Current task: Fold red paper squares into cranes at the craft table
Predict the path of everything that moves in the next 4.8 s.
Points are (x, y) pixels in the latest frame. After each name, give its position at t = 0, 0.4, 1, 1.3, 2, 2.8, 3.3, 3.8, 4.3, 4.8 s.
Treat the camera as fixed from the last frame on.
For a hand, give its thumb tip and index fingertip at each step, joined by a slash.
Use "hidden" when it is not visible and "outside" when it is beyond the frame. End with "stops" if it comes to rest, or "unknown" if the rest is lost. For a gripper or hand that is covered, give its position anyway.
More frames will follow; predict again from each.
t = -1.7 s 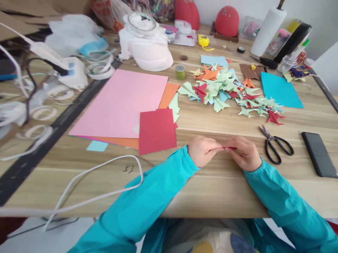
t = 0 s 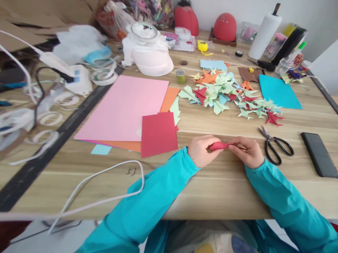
folded red paper piece: (219, 146) (218, 147) (218, 147) (217, 146) (219, 146) (220, 148) (222, 153) (221, 152) (221, 150) (223, 146)
left hand: (224, 149)/(223, 146) (225, 150)/(223, 151) (226, 150)/(225, 149) (227, 148)/(224, 151) (222, 136)/(222, 147) (224, 140)/(220, 145) (227, 151)/(223, 157) (226, 147)/(216, 153) (226, 145)/(222, 146) (224, 146)/(224, 145)
right hand: (229, 146)/(226, 145) (227, 150)/(223, 151) (228, 150)/(223, 151) (228, 151)/(222, 151) (229, 147)/(225, 151) (227, 147)/(224, 152) (224, 154)/(222, 159) (226, 152)/(221, 154) (227, 150)/(223, 153) (226, 149)/(222, 147)

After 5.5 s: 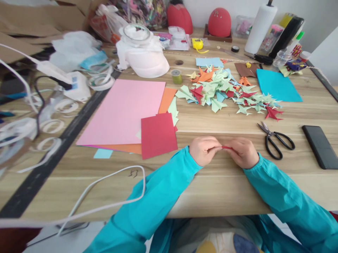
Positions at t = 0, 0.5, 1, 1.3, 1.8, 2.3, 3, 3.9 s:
folded red paper piece: (224, 148) (226, 147) (220, 148) (224, 147) (220, 146) (224, 136) (220, 147) (217, 144)
left hand: (223, 147)/(223, 151) (224, 149)/(225, 146) (228, 153)/(226, 151) (226, 149)/(224, 149) (225, 148)/(225, 149) (222, 138)/(222, 138) (232, 136)/(227, 138) (229, 132)/(221, 135)
right hand: (226, 149)/(222, 149) (225, 147)/(222, 147) (223, 151)/(224, 151) (224, 151)/(224, 150) (225, 150)/(231, 155) (229, 139)/(227, 139) (223, 126)/(229, 136) (233, 113)/(237, 128)

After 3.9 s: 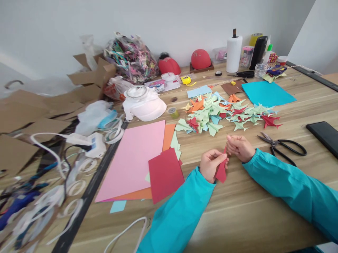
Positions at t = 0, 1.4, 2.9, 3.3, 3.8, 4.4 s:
folded red paper piece: (221, 171) (217, 150) (216, 147) (218, 148) (216, 143) (216, 145)
left hand: (229, 155)/(224, 159) (218, 146)/(214, 152) (201, 141)/(213, 150) (215, 145)/(214, 150) (215, 147)/(203, 135) (226, 152)/(228, 142)
right hand: (227, 135)/(237, 148) (219, 157)/(215, 152) (219, 150)/(222, 153) (220, 148)/(220, 145) (224, 141)/(225, 141) (222, 146)/(222, 141)

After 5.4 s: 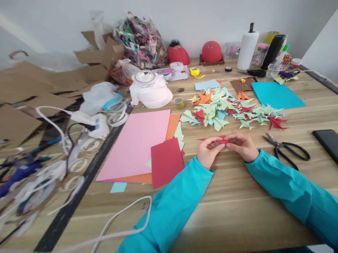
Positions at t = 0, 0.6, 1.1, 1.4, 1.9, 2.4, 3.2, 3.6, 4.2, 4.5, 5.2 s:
left hand: (226, 145)/(223, 140) (225, 143)/(225, 139) (226, 145)/(225, 141) (226, 145)/(225, 143) (226, 144)/(224, 143) (225, 145)/(224, 145) (226, 142)/(217, 145) (225, 142)/(216, 145) (226, 141)/(213, 142) (225, 141)/(212, 142) (220, 142)/(216, 144)

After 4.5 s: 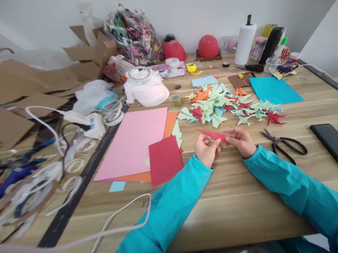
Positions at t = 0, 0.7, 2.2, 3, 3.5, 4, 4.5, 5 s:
folded red paper piece: (215, 136) (220, 132) (223, 136) stops
left hand: (223, 138)/(209, 139) (218, 139)/(214, 141) (222, 138)/(215, 140) (223, 142)/(225, 140) (223, 141)/(222, 141) stops
right hand: (224, 139)/(224, 133) (226, 137)/(226, 131) (223, 142)/(219, 140) (225, 137)/(222, 135) (224, 141)/(223, 138) stops

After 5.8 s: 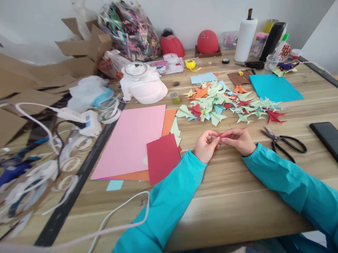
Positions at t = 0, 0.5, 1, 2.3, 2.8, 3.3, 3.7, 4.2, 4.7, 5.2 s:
folded red paper piece: (222, 135) (222, 135) (221, 136) (219, 139) (223, 132) (223, 134) (223, 134) (219, 127) (218, 131) (218, 132)
left hand: (223, 137)/(218, 137) (221, 136)/(218, 136) (222, 136)/(218, 135) (227, 141)/(215, 136) (219, 133)/(215, 131) (221, 136)/(217, 131) (225, 141)/(221, 129) (216, 132)/(213, 128) (219, 135)/(216, 129) (223, 138)/(218, 126)
right hand: (222, 141)/(221, 136) (223, 140)/(222, 137) (224, 138)/(222, 135) (223, 138)/(217, 137) (227, 132)/(224, 129) (228, 131)/(224, 122) (228, 130)/(223, 122) (232, 129)/(229, 125) (227, 134)/(225, 134) (227, 134)/(223, 132)

